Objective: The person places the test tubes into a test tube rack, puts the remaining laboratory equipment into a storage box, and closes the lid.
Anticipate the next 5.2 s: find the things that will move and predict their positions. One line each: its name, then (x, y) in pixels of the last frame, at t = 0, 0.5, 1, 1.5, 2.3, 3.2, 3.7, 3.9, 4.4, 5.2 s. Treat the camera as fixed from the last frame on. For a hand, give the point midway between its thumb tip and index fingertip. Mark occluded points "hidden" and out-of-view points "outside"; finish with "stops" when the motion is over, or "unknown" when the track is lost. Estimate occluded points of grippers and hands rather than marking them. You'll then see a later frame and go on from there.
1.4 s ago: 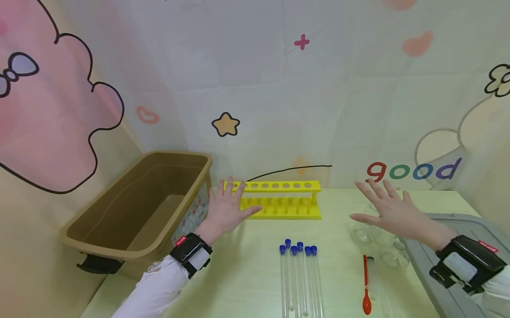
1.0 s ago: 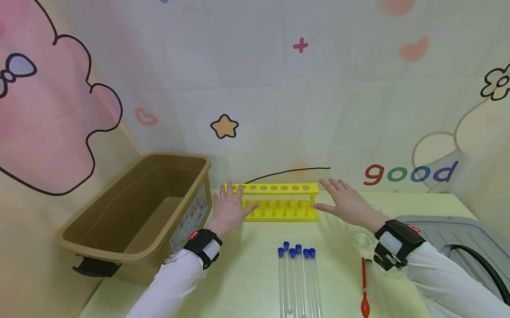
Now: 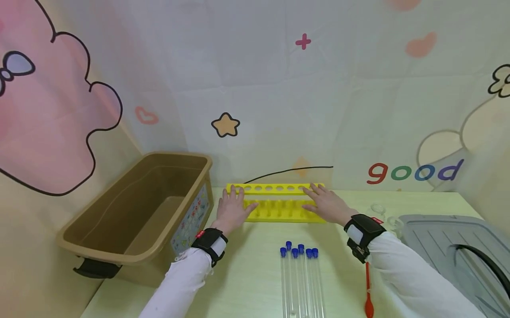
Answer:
yellow test tube rack: (276, 203) (286, 208) (293, 210) (296, 213) (295, 217) stops
clear test tube with blue cap: (284, 285) (284, 285) (284, 285) (284, 285) (284, 285) (284, 285) (280, 284) (277, 282) (270, 272) (254, 219)
left hand: (254, 193) (263, 198) (270, 201) (269, 202) (278, 225) (284, 262) (283, 264) (281, 262) (276, 253) (259, 204)
right hand: (304, 196) (318, 197) (321, 197) (324, 201) stops

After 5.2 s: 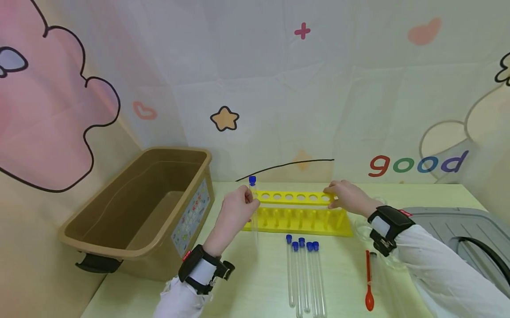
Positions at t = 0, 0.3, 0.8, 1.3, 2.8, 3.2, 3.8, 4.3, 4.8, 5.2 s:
clear test tube with blue cap: (254, 215) (251, 198) (249, 178) (251, 175) (253, 193) stops
left hand: (259, 199) (254, 188) (253, 172) (255, 169) (255, 184) (256, 187) (256, 188) (252, 184) (260, 200) (281, 239)

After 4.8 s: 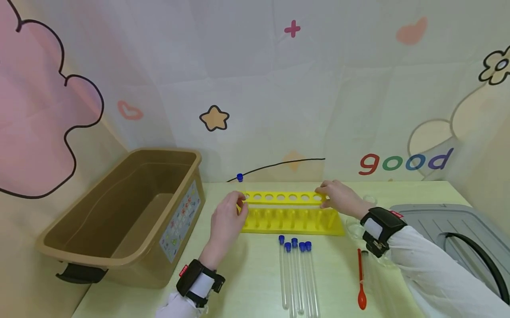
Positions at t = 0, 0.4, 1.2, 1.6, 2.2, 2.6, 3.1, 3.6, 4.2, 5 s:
clear test tube with blue cap: (284, 272) (284, 272) (283, 271) (273, 270) (269, 269) (267, 262) (266, 253) (264, 241) (262, 220) (259, 196)
left hand: (251, 201) (274, 240) (281, 246) (277, 247) (276, 246) (275, 241) (273, 230) (269, 219) (265, 202) (262, 181)

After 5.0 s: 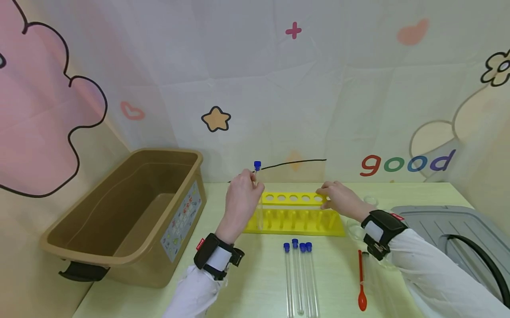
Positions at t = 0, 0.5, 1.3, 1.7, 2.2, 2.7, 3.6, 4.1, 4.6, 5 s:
clear test tube with blue cap: (260, 196) (256, 179) (255, 178) (256, 182) (257, 189) (258, 195) stops
left hand: (262, 182) (258, 168) (257, 168) (259, 173) (260, 179) (261, 184) (262, 188) (261, 193) (277, 201) (287, 230)

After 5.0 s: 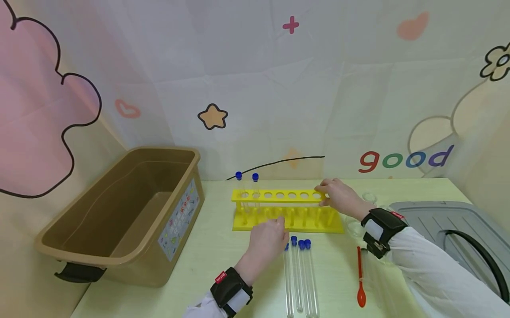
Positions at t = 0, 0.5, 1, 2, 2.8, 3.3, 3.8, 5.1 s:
clear test tube with blue cap: (288, 279) (288, 279) (286, 278) (272, 266) (269, 240) (270, 220) (269, 204) (264, 180)
left hand: (286, 228) (287, 243) (284, 246) (278, 237) (274, 215) (274, 197) (272, 185) (268, 163)

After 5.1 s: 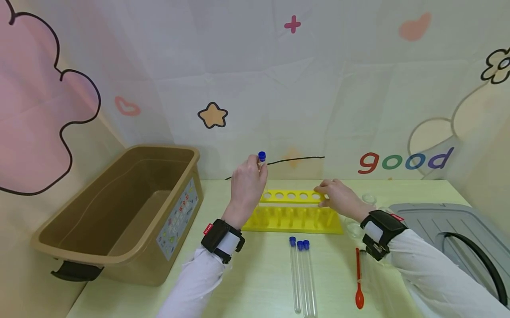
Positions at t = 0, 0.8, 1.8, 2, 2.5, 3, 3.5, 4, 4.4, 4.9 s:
clear test tube with blue cap: (264, 180) (266, 187) (267, 195) stops
clear test tube with blue cap: (295, 275) (295, 275) (295, 275) (295, 275) (295, 275) (295, 275) (295, 275) (295, 275) (290, 271) (282, 269)
left hand: (268, 163) (269, 172) (269, 180) (269, 180) (268, 190) (281, 207) (289, 236) (292, 244) (289, 244) (286, 243)

